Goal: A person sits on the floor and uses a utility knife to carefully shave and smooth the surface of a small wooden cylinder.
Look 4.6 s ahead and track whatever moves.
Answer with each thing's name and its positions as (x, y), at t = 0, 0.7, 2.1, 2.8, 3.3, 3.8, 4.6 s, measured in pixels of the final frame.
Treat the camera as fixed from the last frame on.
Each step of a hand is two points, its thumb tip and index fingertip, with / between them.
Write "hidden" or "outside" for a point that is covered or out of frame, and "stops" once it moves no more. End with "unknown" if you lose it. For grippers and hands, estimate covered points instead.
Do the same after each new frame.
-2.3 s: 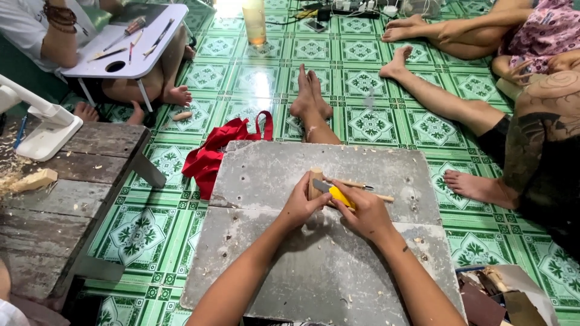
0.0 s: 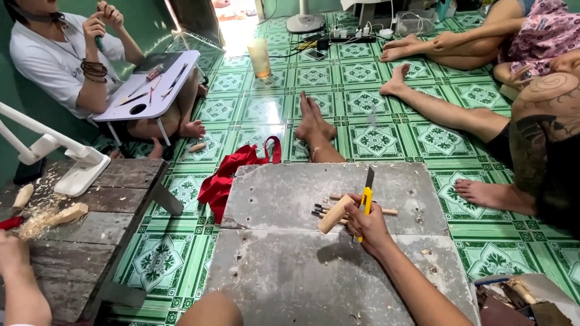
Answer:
small wooden cylinder: (335, 214) (320, 202) (307, 203) (307, 200) (302, 201) (308, 204) (307, 204)
yellow utility knife: (366, 201) (351, 199) (326, 208) (324, 207) (325, 202) (325, 208) (324, 207)
right hand: (349, 206)/(346, 197) (335, 203)/(336, 192) (330, 215)/(324, 200) (328, 214)/(322, 199) (326, 210)/(325, 193) (330, 214)/(324, 200) (331, 216)/(322, 203)

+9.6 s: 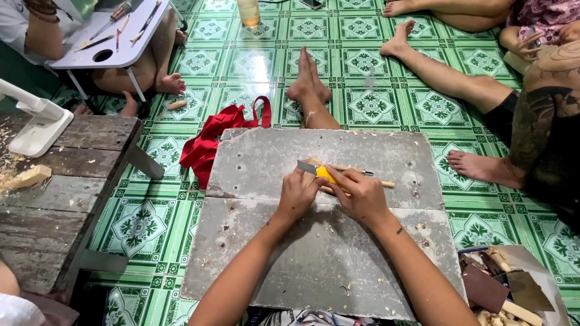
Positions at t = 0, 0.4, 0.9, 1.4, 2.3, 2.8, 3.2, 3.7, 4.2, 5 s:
left hand: (329, 178)/(314, 165) (330, 174)/(312, 176) (328, 176)/(314, 174) (325, 171)/(314, 173) (328, 179)/(316, 172) (326, 172)/(312, 170) (325, 179)/(307, 158) (326, 180)/(315, 162) (328, 185)/(317, 166) (328, 186)/(318, 169)

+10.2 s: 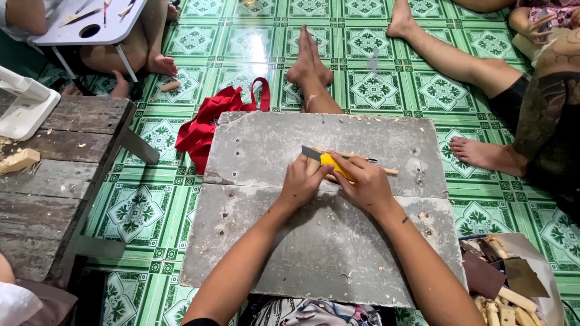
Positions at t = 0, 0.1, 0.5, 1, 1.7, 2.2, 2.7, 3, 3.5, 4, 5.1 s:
small wooden cylinder: (314, 163) (312, 161) (288, 151) (278, 152) (291, 154) (315, 162) (314, 164) (313, 164) (303, 158) (312, 163) (296, 156)
yellow utility knife: (330, 162) (331, 159) (350, 145) (354, 146) (345, 153) (328, 167) (329, 167) (329, 166) (333, 162) (330, 165) (341, 155)
left hand: (334, 165)/(321, 165) (333, 161)/(319, 163) (294, 144)/(296, 142) (279, 142)/(281, 137) (293, 145)/(297, 138) (326, 172)/(322, 152) (328, 174)/(319, 153) (332, 173)/(322, 156) (331, 167)/(313, 155) (333, 171)/(322, 159) (316, 154)/(305, 148)
right hand: (334, 172)/(330, 152) (336, 168)/(333, 149) (351, 156)/(349, 137) (357, 153)/(351, 138) (344, 161)/(343, 145) (331, 177)/(329, 155) (332, 177)/(328, 156) (334, 175)/(327, 155) (334, 172)/(331, 151) (334, 174)/(328, 155) (349, 165)/(340, 149)

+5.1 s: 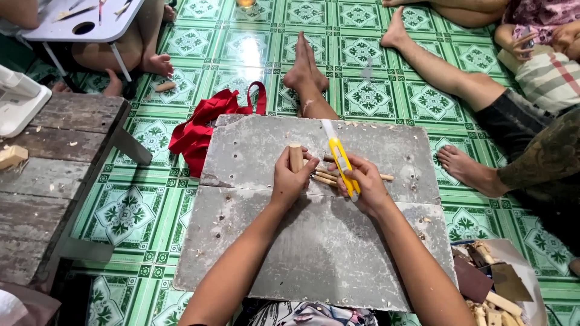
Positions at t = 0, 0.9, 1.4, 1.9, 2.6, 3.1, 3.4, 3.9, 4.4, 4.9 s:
small wooden cylinder: (296, 159) (303, 164) (309, 136) (317, 116) (308, 156) (310, 168) stops
yellow utility knife: (340, 159) (326, 166) (332, 138) (341, 120) (329, 157) (324, 170) (324, 174) (325, 174) (324, 170) (327, 175)
left hand: (316, 158)/(305, 152) (325, 168)/(317, 158) (326, 135)/(320, 130) (337, 110)/(330, 108) (325, 153)/(323, 144) (325, 179)/(319, 158) (330, 183)/(318, 164) (330, 181)/(319, 172) (331, 178)/(314, 169) (331, 184)/(320, 175)
right hand: (348, 169)/(339, 153) (336, 174)/(329, 179) (265, 259)/(250, 227) unknown

